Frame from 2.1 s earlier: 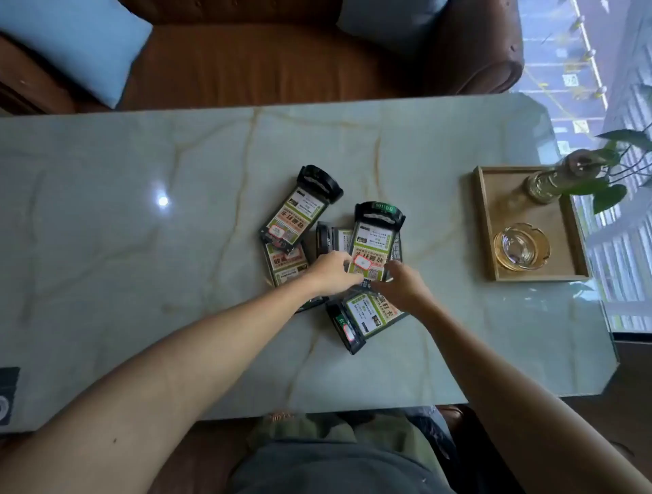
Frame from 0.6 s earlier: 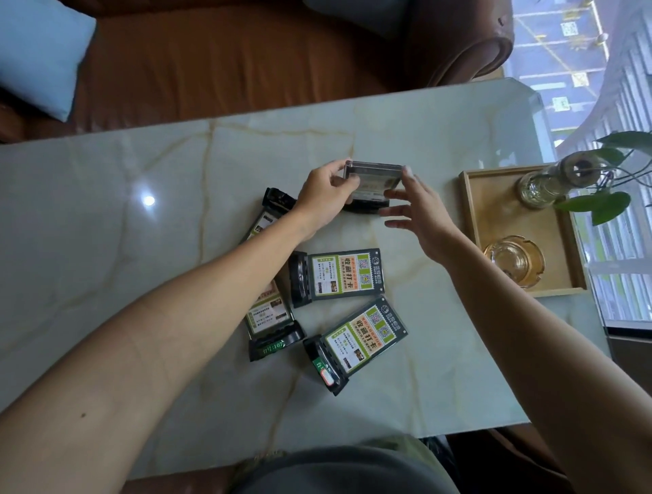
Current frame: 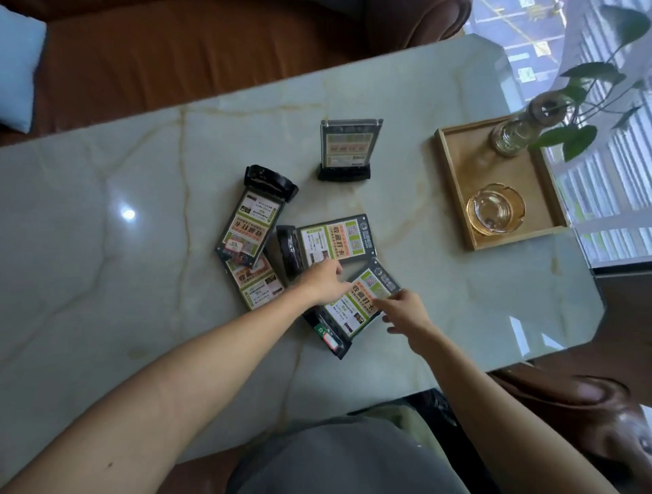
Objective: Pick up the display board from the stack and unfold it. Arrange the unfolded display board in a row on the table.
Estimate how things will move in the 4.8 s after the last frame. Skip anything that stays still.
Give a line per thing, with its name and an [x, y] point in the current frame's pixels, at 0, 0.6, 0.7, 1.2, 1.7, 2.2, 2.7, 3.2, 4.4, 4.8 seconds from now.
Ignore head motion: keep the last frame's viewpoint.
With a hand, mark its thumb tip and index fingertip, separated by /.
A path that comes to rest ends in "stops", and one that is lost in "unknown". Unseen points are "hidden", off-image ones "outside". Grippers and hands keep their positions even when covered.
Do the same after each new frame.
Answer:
acrylic display board with black base: [354, 307] [390, 269] [403, 245] [425, 199] [418, 194] stops
acrylic display board with black base: [328, 243] [328, 243] [328, 243] [328, 243] [328, 243] [329, 242] [332, 203] [333, 215] [318, 219] [318, 219]
acrylic display board with black base: [260, 285] [260, 285] [260, 285] [260, 285] [260, 285] [260, 285] [260, 285] [260, 285] [259, 325] [264, 301]
left hand: [353, 284]/[340, 271] [372, 267]/[369, 265] [385, 245]/[381, 243] [416, 190]/[404, 195] [356, 209]/[345, 189] [319, 235]/[318, 217] [312, 204]/[308, 201] [316, 215]/[311, 214] [252, 339]/[248, 343] [250, 321]/[245, 320]
right hand: [376, 303]/[376, 307] [405, 275]/[407, 271] [422, 251]/[424, 248] [452, 196]/[451, 193] [401, 235]/[413, 234] [327, 258]/[324, 260] [349, 210]/[348, 203] [352, 209]/[352, 215] [278, 323]/[282, 321] [286, 303]/[286, 296]

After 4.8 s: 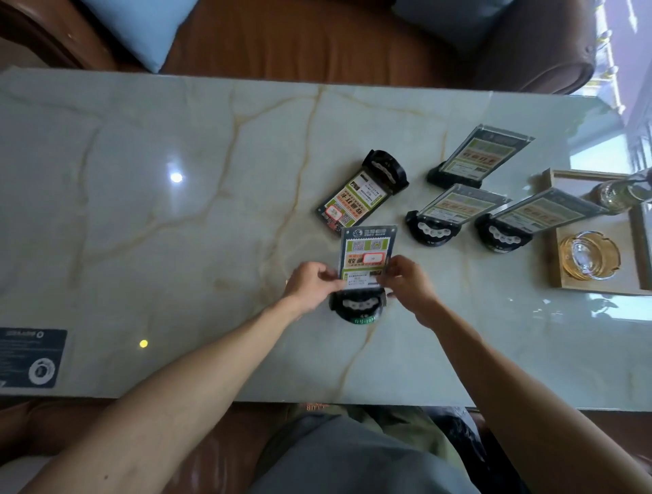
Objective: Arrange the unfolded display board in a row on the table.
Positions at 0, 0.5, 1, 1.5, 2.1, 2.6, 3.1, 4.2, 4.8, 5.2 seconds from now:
acrylic display board with black base: [477, 158] [477, 158] [477, 158] [477, 158] [477, 158] [477, 158] [477, 158] [488, 158] [544, 83] [569, 72]
acrylic display board with black base: [535, 218] [535, 218] [535, 218] [535, 218] [535, 218] [535, 218] [535, 218] [538, 191] [620, 76] [651, 63]
acrylic display board with black base: [364, 271] [367, 258] [362, 262] stops
acrylic display board with black base: [362, 194] [362, 194] [358, 196] [359, 201] [354, 184] [358, 200] [358, 213] stops
left hand: [346, 285]/[338, 283] [348, 260]/[343, 260] [340, 226]/[325, 214] [347, 235]/[321, 202] [321, 174]/[312, 174] [366, 177]/[366, 168] [424, 145]/[415, 143] [508, 138]/[511, 134] [575, 54]/[579, 53] [599, 41]/[601, 41]
right hand: [380, 280]/[382, 274] [392, 259]/[387, 256] [387, 202]/[371, 193] [358, 201]/[341, 176] [358, 158]/[358, 157] [387, 188]/[387, 194] [494, 137]/[476, 123] [578, 161]/[560, 159] outside/[645, 46] outside

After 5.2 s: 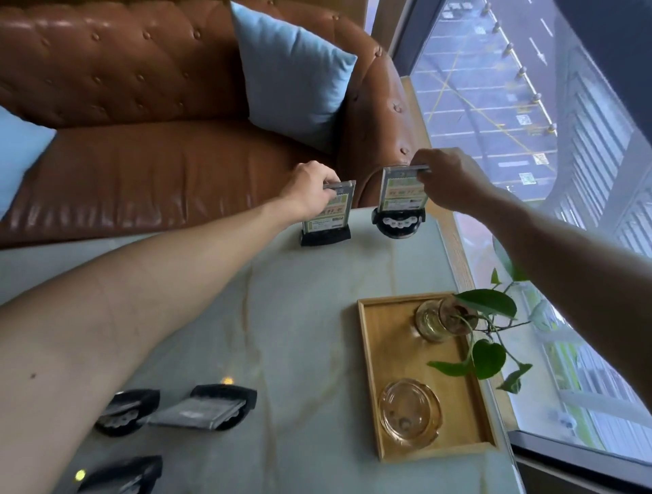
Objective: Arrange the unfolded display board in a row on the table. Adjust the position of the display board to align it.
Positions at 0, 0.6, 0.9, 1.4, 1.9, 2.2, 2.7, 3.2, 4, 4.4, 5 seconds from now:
acrylic display board with black base: [329, 214] [347, 201] stops
acrylic display board with black base: [207, 408] [207, 408] [207, 408] [207, 408] [207, 408] [205, 402] [251, 250] [270, 217] stops
acrylic display board with black base: [117, 479] [117, 479] [117, 479] [117, 479] [117, 479] [117, 479] [117, 479] [117, 479] [117, 479] [117, 479] [98, 480]
acrylic display board with black base: [122, 412] [122, 412] [122, 412] [122, 412] [122, 412] [111, 403] [184, 276] [212, 228] [204, 223] stops
left hand: [332, 192]/[339, 188] [351, 181]/[358, 179] [334, 184]/[329, 158] [199, 302]/[196, 281] [84, 450]/[104, 381] [46, 421]/[47, 427] [155, 261]/[162, 259] [194, 210]/[204, 205] [54, 333]/[58, 286] outside outside
right hand: [426, 173]/[414, 172] [431, 175]/[416, 172] [420, 181]/[419, 154] [283, 248]/[288, 211] [137, 437]/[163, 382] [194, 398]/[190, 397] [249, 231]/[237, 218] [274, 193]/[269, 191] [125, 305]/[124, 248] outside/[53, 448] [87, 488]/[81, 479]

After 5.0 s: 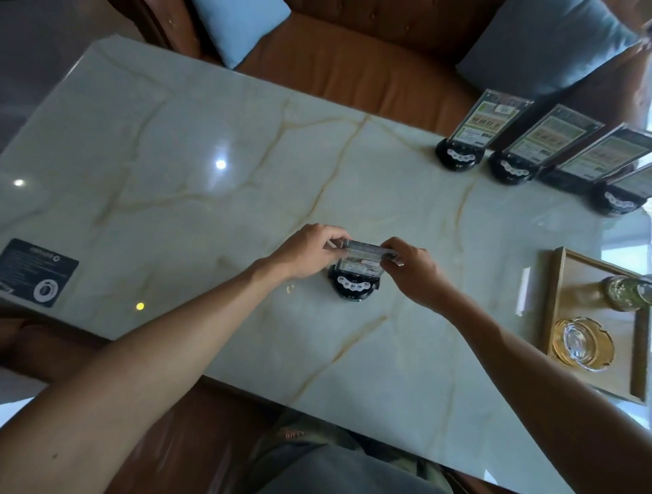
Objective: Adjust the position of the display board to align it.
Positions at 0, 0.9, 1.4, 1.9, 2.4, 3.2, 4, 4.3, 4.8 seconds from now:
acrylic display board with black base: [597, 159] [597, 159] [597, 159] [597, 159] [597, 159] [613, 160] [634, 163] [637, 164] [648, 160]
acrylic display board with black base: [630, 189] [630, 189] [630, 189] [630, 189] [630, 189] [648, 182] outside outside outside
acrylic display board with black base: [359, 268] [415, 114] [420, 109] [436, 96] stops
left hand: [348, 254]/[352, 248] [405, 97]/[409, 96] [411, 91]/[415, 89] [536, 55]/[534, 47] outside [628, 133]/[644, 142] [650, 141]/outside [643, 140]/outside [644, 136]/outside
right hand: [387, 261]/[382, 254] [446, 91]/[450, 96] [454, 94]/[448, 92] [567, 74]/[566, 57] outside outside outside outside outside

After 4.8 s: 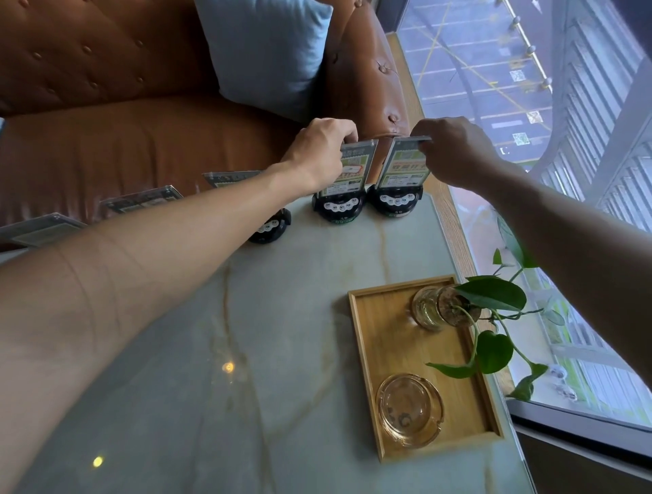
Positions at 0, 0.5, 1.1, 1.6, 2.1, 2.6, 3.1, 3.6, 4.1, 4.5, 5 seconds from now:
acrylic display board with black base: [345, 180] [345, 179] [288, 195] stops
acrylic display board with black base: [402, 175] [402, 175] [371, 171] stops
acrylic display board with black base: [255, 208] [255, 208] [255, 208] [247, 205] [241, 214] [239, 226] [252, 212] [247, 201] [262, 195] stops
acrylic display board with black base: [148, 202] [148, 202] [148, 202] [148, 202] [163, 226] [156, 227] [173, 224] [176, 220] [187, 208] [198, 209] [205, 205]
left hand: [328, 153]/[349, 148] [332, 154]/[352, 149] [240, 142]/[237, 128] [146, 206]/[144, 183] [135, 203]/[145, 198] [132, 205]/[139, 199] [147, 198]/[159, 193] [157, 196]/[164, 190] [167, 182]/[175, 175] [177, 183]/[184, 177] [187, 179]/[196, 172]
right hand: [428, 141]/[412, 137] [430, 145]/[411, 137] [339, 120]/[336, 92] [251, 183]/[239, 160] [244, 182]/[216, 155] [237, 199]/[229, 190] [255, 179]/[245, 178] [261, 167]/[238, 164] [271, 159]/[252, 160] [273, 160]/[250, 161] [277, 158]/[254, 157]

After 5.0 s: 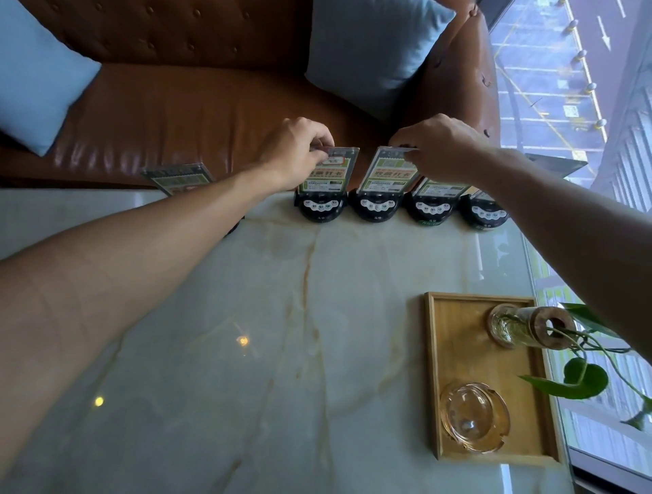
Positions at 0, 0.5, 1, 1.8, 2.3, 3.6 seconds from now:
acrylic display board with black base: [384, 182] [381, 182] [366, 185] stops
acrylic display board with black base: [188, 185] [188, 185] [188, 185] [184, 200] [236, 175] [244, 179]
acrylic display board with black base: [326, 182] [324, 182] [307, 183] stops
left hand: [324, 154]/[332, 149] [320, 152]/[327, 148] [224, 129]/[222, 115] [160, 185]/[164, 181] [216, 158]/[218, 156] [225, 158]/[229, 156]
right hand: [414, 151]/[388, 146] [408, 155]/[385, 146] [343, 121]/[334, 98] [204, 168]/[202, 171] [258, 143]/[258, 144] [265, 149]/[270, 149]

